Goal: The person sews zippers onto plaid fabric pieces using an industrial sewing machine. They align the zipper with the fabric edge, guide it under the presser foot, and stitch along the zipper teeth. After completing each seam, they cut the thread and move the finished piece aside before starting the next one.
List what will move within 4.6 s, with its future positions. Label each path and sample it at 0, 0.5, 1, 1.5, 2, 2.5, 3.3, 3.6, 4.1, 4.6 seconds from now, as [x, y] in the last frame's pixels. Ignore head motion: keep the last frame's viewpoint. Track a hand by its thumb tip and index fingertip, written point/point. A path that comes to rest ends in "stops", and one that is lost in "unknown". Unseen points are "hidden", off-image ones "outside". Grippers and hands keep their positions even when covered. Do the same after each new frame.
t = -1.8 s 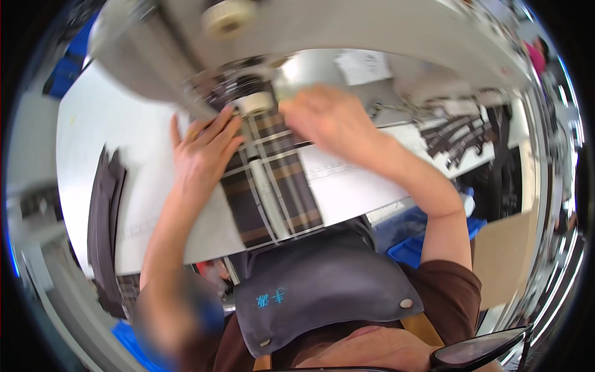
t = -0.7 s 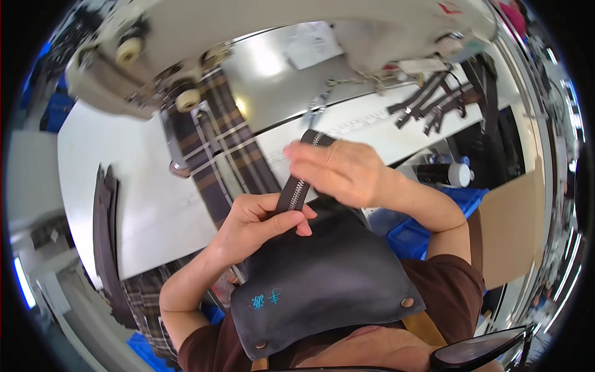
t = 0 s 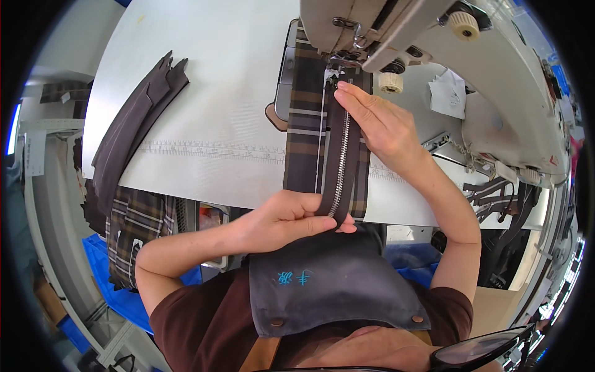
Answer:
dark brown metal zipper: [342, 153] [361, 163] [361, 151] [394, 177] [351, 185] [332, 151] [335, 147] stops
left hand: [328, 229]/[336, 229] [318, 100]/[324, 88] [314, 101]/[322, 90] [370, 119]/[377, 103] [336, 134]/[348, 123] [297, 102]/[307, 89] [314, 96]/[318, 87] stops
right hand: [358, 116]/[342, 93] [412, 119]/[408, 107] [378, 116]/[370, 105] [408, 160]/[407, 152] [365, 195]/[365, 189] [345, 134]/[340, 126] [348, 117]/[341, 105] [346, 115]/[340, 103] [347, 111]/[341, 100] [348, 112]/[340, 96]

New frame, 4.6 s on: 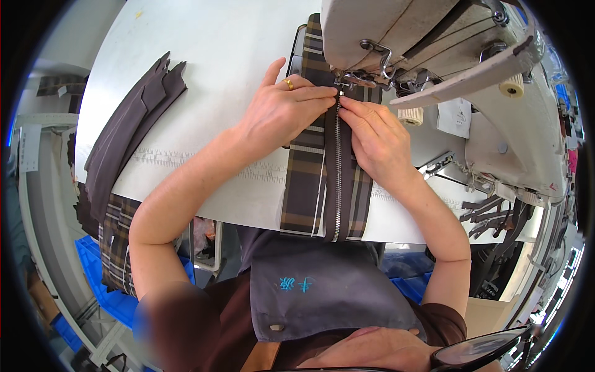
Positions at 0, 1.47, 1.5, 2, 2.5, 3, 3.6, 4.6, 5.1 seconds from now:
brown plaid fabric panel: [321, 167] [330, 161] [328, 160] [320, 166] [320, 166] [322, 158] [326, 160] [345, 184] [347, 181]
dark brown fabric strip: hidden hidden hidden hidden hidden hidden [135, 168] [291, 174] [292, 170]
left hand: [316, 112]/[326, 104] [332, 62]/[330, 57] [330, 63]/[329, 57] [327, 86]/[327, 82] [331, 61]/[335, 52] [298, 76]/[289, 73] [158, 146]/[158, 144] [304, 119]/[334, 102] [300, 112]/[331, 101]
right hand: [352, 128]/[345, 111] [347, 126]/[347, 105] [348, 126]/[348, 105] [343, 127]/[344, 106] [344, 127]/[345, 106] [350, 123]/[347, 102] [349, 122]/[348, 102] [341, 130]/[343, 107] [341, 132]/[343, 108]

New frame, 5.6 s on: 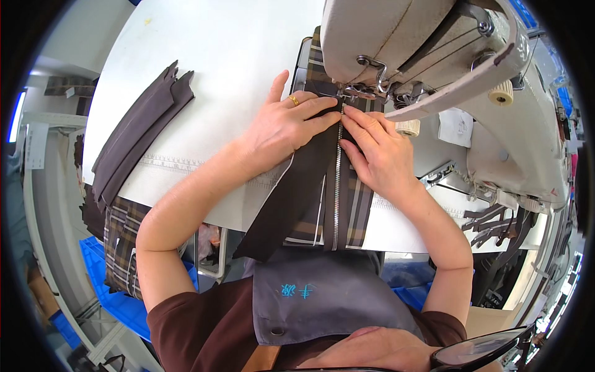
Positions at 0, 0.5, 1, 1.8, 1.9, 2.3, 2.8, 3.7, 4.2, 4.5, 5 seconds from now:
brown plaid fabric panel: [351, 191] [352, 191] [351, 190] [351, 188] [351, 188] [351, 187] [352, 187] [353, 176] stops
left hand: [308, 126]/[333, 114] [309, 124]/[333, 111] [305, 123]/[334, 113] [304, 122]/[338, 113] [303, 122]/[338, 114] [300, 122]/[336, 113] [307, 129]/[339, 117] [314, 131]/[338, 110] [287, 123]/[339, 109] [290, 120]/[342, 107] [313, 131]/[340, 110]
right hand: [344, 143]/[348, 120] [344, 144]/[348, 119] [344, 144]/[346, 116] [344, 143]/[347, 117] [347, 144]/[348, 116] [343, 139]/[346, 105] [342, 137]/[345, 103] [385, 147]/[400, 112] unknown

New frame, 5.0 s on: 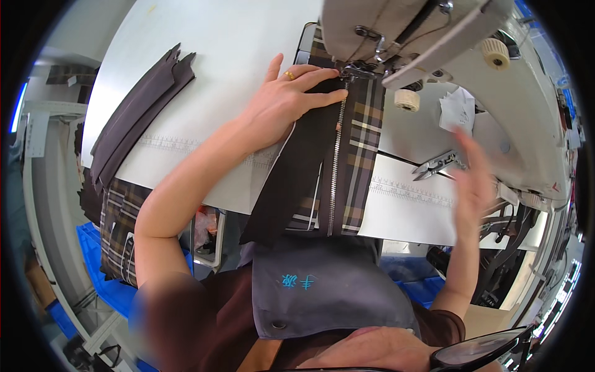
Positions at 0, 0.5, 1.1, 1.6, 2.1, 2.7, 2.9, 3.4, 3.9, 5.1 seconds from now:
left hand: [313, 114]/[341, 93] [301, 100]/[347, 93] [299, 109]/[343, 92] [317, 118]/[341, 94] stops
right hand: [454, 167]/[458, 135] [353, 105]/[356, 74] [376, 110]/[354, 82] [366, 125]/[374, 90] [370, 137]/[370, 86] [368, 124]/[373, 95] [367, 128]/[378, 90] [386, 124]/[400, 118] [363, 105]/[375, 95] [369, 97]/[371, 89]

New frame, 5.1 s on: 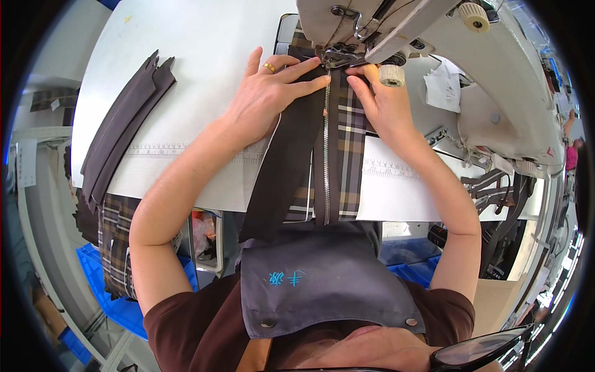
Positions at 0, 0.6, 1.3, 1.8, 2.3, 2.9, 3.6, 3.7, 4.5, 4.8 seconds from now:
right hand: [351, 82]/[352, 74] [366, 70]/[355, 72] [367, 78]/[364, 75] [378, 92]/[381, 88] [358, 90]/[337, 71] [357, 81]/[359, 77] [360, 95]/[336, 77] [356, 84]/[337, 70] [335, 219]/[325, 210] [332, 221]/[319, 211]

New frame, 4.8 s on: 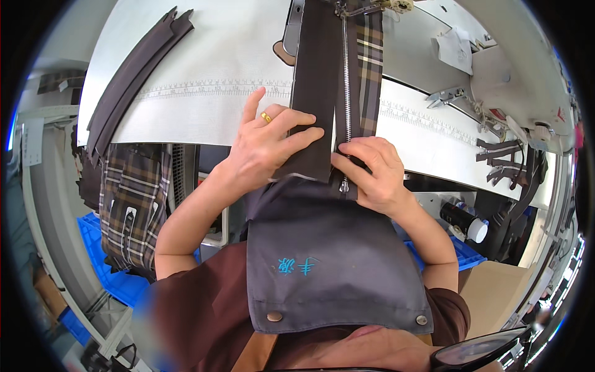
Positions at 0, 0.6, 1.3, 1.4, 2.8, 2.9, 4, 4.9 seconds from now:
brown plaid fabric panel: [364, 88] [366, 90] [361, 93] [361, 93] [358, 76] [358, 74] [339, 98] [333, 69]
dark brown metal zipper: [348, 88] [348, 92] [343, 94] [341, 94] [339, 82] [339, 80] [341, 31] [341, 22]
dark brown fabric strip: [314, 84] [313, 87] [316, 90] [316, 90] [315, 78] [315, 77] [316, 22] [315, 1]
left hand: [292, 146]/[317, 132] [296, 151]/[316, 137] [291, 154]/[315, 136] [292, 154]/[316, 137] [321, 64]/[330, 42] [321, 66]/[330, 44] [325, 62]/[330, 37] [324, 37]/[335, 30]
right hand: [347, 172]/[333, 155] [339, 175]/[329, 155] [344, 184]/[335, 172] [338, 183]/[330, 173] [344, 168]/[330, 147] [344, 168]/[330, 146] [346, 93]/[339, 65] [357, 57]/[342, 38]

